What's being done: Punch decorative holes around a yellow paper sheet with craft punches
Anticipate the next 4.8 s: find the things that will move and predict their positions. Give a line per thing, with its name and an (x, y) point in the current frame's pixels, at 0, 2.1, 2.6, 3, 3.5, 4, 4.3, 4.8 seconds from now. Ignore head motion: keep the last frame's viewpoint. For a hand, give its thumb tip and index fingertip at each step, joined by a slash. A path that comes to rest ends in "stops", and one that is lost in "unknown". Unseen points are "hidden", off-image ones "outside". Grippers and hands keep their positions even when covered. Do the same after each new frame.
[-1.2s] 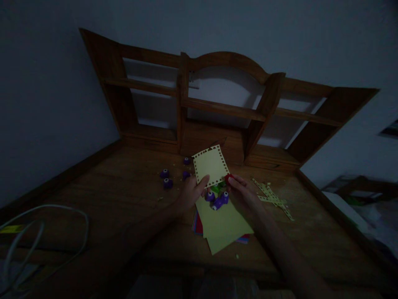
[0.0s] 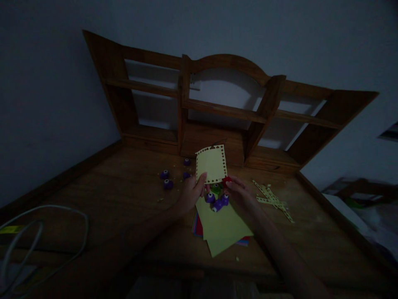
small yellow sheet with punched border: (211, 164) (214, 180) stops
red craft punch: (227, 181) (235, 182) (224, 182) (222, 184) (221, 184) (223, 182) (232, 183) (253, 183)
left hand: (206, 175)/(207, 190) (201, 172)/(189, 162) (215, 184)/(216, 182) (215, 184)/(216, 184) (214, 184)/(215, 184) (209, 177)/(209, 177) (193, 165)/(190, 163) (204, 175)/(202, 168)
right hand: (227, 184)/(226, 177) (238, 178)/(235, 176) (231, 180)/(222, 177) (228, 182)/(221, 178) (228, 182)/(221, 178) (230, 179)/(222, 177) (235, 179)/(230, 177) (243, 180)/(243, 185)

